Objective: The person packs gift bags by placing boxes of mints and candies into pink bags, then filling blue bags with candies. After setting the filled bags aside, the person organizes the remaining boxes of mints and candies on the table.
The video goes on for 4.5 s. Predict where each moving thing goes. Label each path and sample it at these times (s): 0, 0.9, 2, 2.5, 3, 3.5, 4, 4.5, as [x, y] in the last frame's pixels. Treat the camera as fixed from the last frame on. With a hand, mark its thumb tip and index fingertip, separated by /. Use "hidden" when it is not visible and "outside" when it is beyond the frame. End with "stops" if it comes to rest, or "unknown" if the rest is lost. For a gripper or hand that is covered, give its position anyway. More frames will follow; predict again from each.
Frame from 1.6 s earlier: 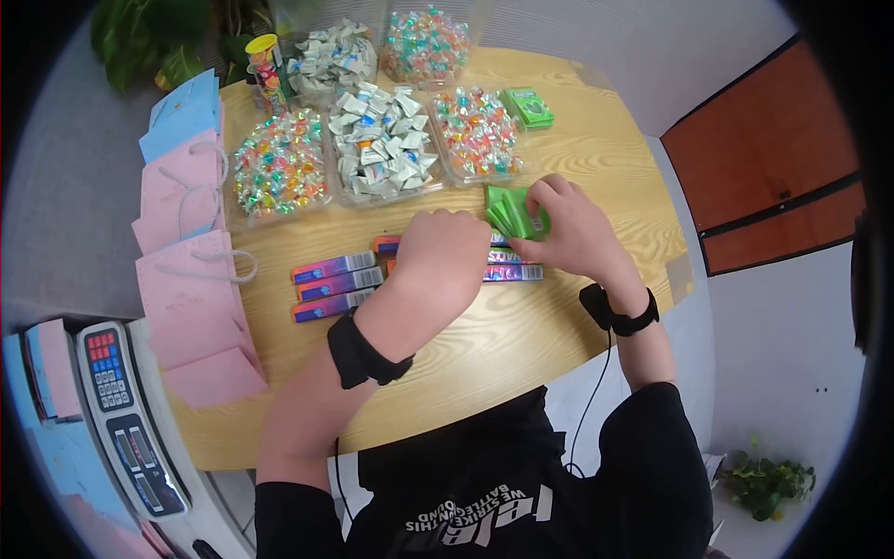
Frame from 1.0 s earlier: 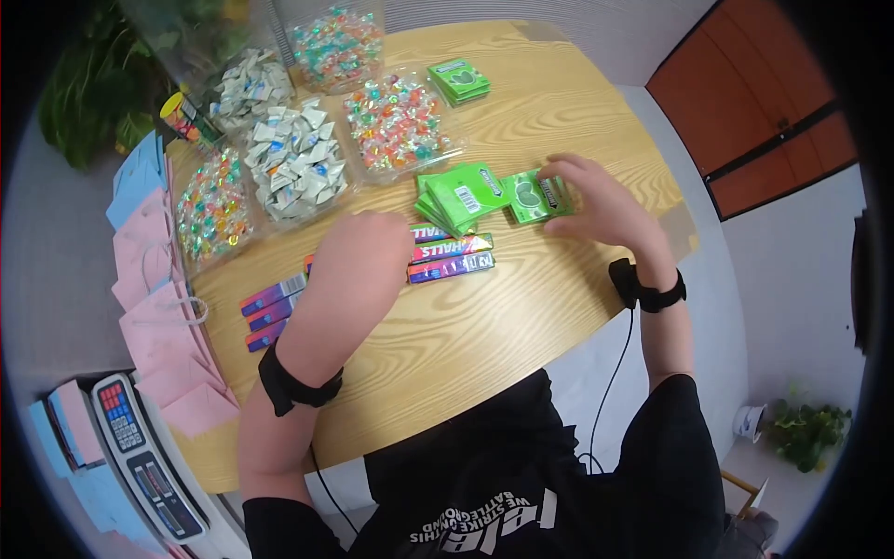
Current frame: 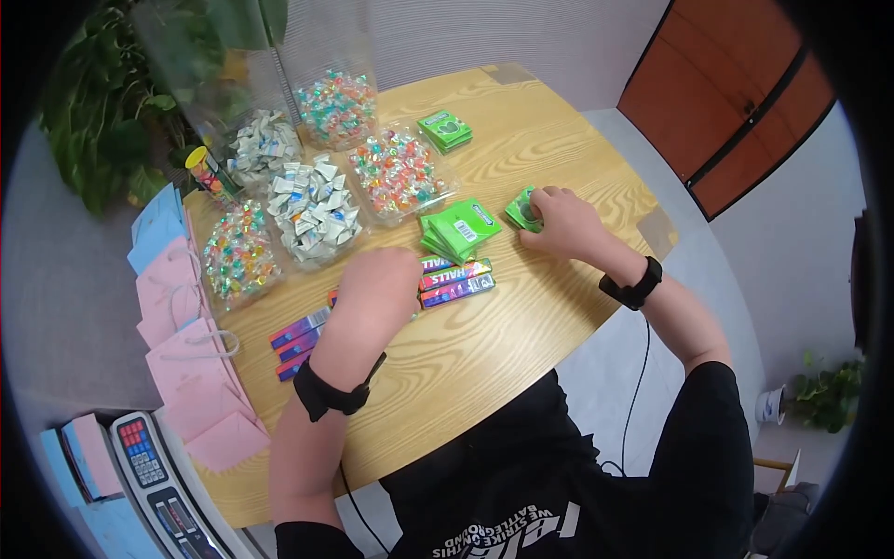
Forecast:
green mint box: [527, 210] [454, 156] [452, 168] [452, 168] [452, 168] [452, 168] [452, 168] hidden
green mint box: [467, 225] [467, 225] [467, 225] [467, 225] [466, 214] [526, 200] [488, 152] [452, 157]
left hand: [406, 306]/[400, 285] [408, 303]/[403, 287] [405, 296]/[404, 288] [407, 288]/[405, 282] [409, 303]/[403, 285] [409, 304]/[403, 284] [404, 284]/[405, 282] [411, 303]/[407, 283]
right hand: [528, 235]/[540, 216] [458, 171]/[473, 152] [448, 136]/[471, 126] [463, 152]/[480, 143] [476, 236]/[473, 206] [535, 188]/[553, 178] [487, 175]/[498, 146] [451, 180]/[465, 150]

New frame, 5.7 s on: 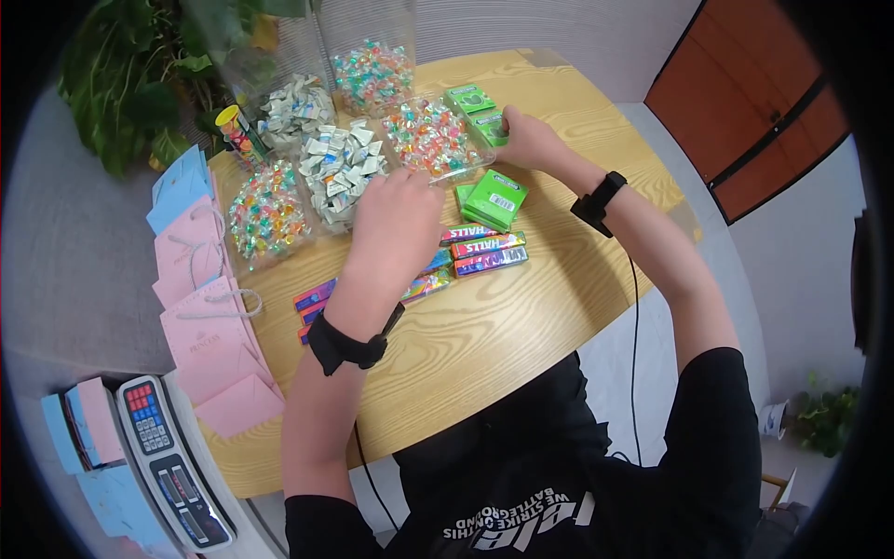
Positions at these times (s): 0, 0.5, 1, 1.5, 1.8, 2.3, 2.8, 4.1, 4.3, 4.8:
green mint box: [496, 198] [496, 198] [496, 198] [496, 198] [496, 198] [494, 201] [560, 164] [525, 223] stops
green mint box: hidden hidden hidden hidden hidden hidden [553, 160] [519, 167] stops
left hand: [434, 227]/[427, 205] [430, 226]/[418, 202] [429, 228]/[415, 204] [434, 223]/[420, 200] [463, 262]/[459, 232] [417, 279]/[416, 245] [435, 264]/[434, 236] [460, 288]/[478, 251] stops
right hand: [484, 158]/[507, 128] [481, 161]/[505, 129] [487, 107]/[495, 91] [493, 119]/[512, 97] [495, 131]/[517, 128] [494, 232]/[499, 189] [566, 155]/[559, 157] [511, 186]/[529, 163] [498, 178]/[524, 163] [525, 230]/[530, 205]

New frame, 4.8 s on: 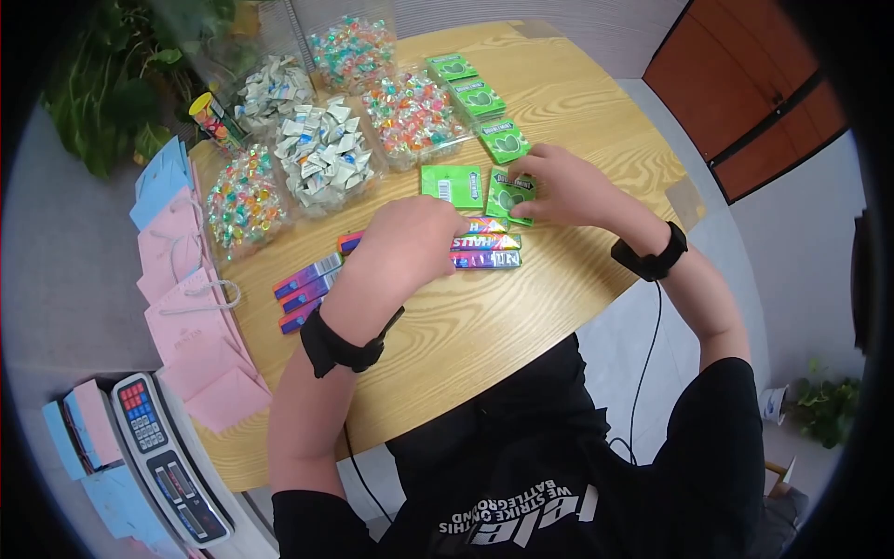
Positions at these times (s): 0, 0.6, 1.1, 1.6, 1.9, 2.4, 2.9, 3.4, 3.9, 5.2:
green mint box: [511, 196] [538, 162] [507, 139] [506, 137] [506, 137] [506, 137] [506, 137] [506, 137] hidden hidden
green mint box: [451, 186] [451, 186] [451, 186] [462, 182] [537, 182] [562, 184] [566, 184] [575, 170] [502, 131] [495, 129]
right hand: [515, 205]/[520, 179] [557, 192]/[548, 151] [520, 162]/[512, 132] [489, 208]/[475, 179] [563, 191]/[557, 173] [542, 168]/[560, 159] [577, 197]/[564, 150] [577, 184]/[582, 152] [489, 148]/[524, 126] [489, 151]/[510, 120]

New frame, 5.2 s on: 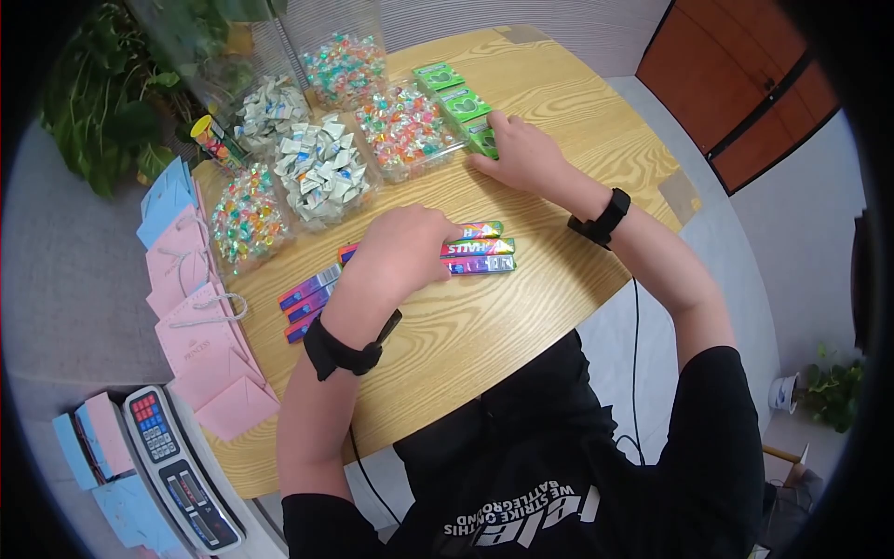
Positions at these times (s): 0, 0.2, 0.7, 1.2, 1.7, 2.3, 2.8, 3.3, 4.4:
colorful Halls candy stick: [472, 231] [472, 231] [452, 232] [572, 174] [569, 161] [565, 133] [478, 70] [480, 69] [483, 63]
colorful Halls candy stick: [478, 247] [478, 247] [478, 247] [478, 247] [478, 247] [478, 247] [478, 247] [478, 247] [556, 156]
colorful Halls candy stick: [479, 264] [479, 264] [479, 264] [479, 264] [479, 264] [479, 264] [479, 264] [479, 264] [499, 216]
left hand: [442, 275]/[458, 237] [439, 277]/[456, 237] [412, 275]/[413, 227] [374, 308]/[363, 258] [458, 238]/[445, 181] [406, 249]/[401, 199] [408, 247]/[399, 201] [416, 254]/[410, 220] [498, 280]/[515, 249]
right hand: [479, 159]/[498, 127] [500, 157]/[520, 122] [487, 234]/[467, 225] [582, 177]/[583, 167] [582, 174]/[584, 149] [543, 147]/[561, 125] [457, 67]/[480, 53] [479, 75]/[497, 52] [555, 184]/[548, 176]

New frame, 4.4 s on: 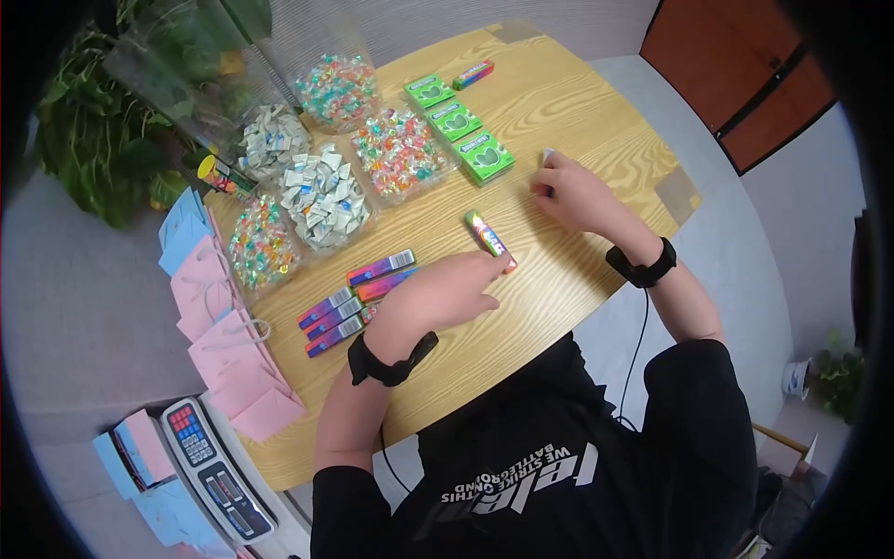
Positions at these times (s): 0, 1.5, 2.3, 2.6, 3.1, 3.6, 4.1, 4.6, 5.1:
colorful Halls candy stick: [546, 170] [558, 164] [488, 226] [499, 225] [551, 122] [481, 83] [466, 78] stops
colorful Halls candy stick: [489, 239] [496, 246] [491, 245] [504, 239] [556, 130] [486, 92] [472, 86] stops
left hand: [489, 299]/[505, 268] [465, 274]/[479, 247] [448, 269]/[448, 247] [447, 270]/[441, 253] [442, 271]/[436, 245] [432, 270]/[425, 244] [428, 271]/[418, 246] [418, 270]/[413, 235] [416, 271]/[409, 238]
right hand: [546, 199]/[540, 191] [578, 167]/[571, 159] [508, 256]/[499, 221] [523, 244]/[502, 219] [572, 132]/[553, 111] [505, 94]/[469, 65] [489, 88]/[465, 66] [481, 84]/[458, 56] [479, 86]/[455, 72]

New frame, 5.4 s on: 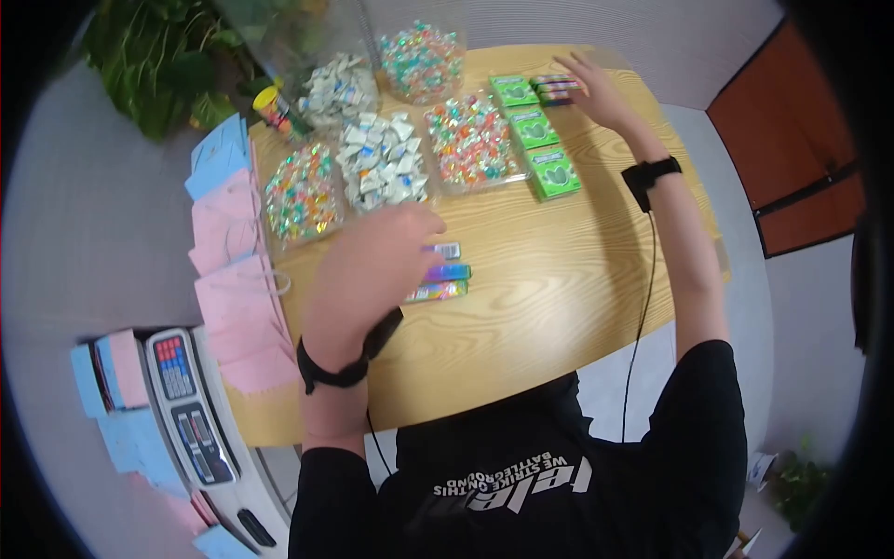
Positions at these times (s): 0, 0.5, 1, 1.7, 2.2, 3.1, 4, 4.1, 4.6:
colorful Halls candy stick: [433, 252] [431, 260] [455, 246] [533, 244] [606, 140] [564, 107] stops
colorful Halls candy stick: [440, 274] [440, 274] [440, 274] [440, 274] [440, 274] [482, 267] [484, 277] stops
colorful Halls candy stick: [434, 292] [434, 292] [434, 292] [434, 292] [434, 292] [477, 283] [515, 281] [515, 281] [604, 225]
left hand: [429, 255]/[429, 234] [400, 265]/[405, 252] [423, 252]/[428, 232] [468, 303]/[475, 266] [447, 303]/[458, 269] [460, 298]/[477, 260] [491, 341]/[479, 310] [487, 329]/[481, 299] [457, 286]/[480, 259]
right hand: [571, 84]/[557, 59] [467, 268]/[447, 261] [485, 245]/[481, 230] [551, 251]/[549, 235] [624, 142]/[617, 136] [585, 110]/[579, 103] [552, 240]/[544, 224] [539, 264]/[537, 240] [619, 235]/[613, 223]

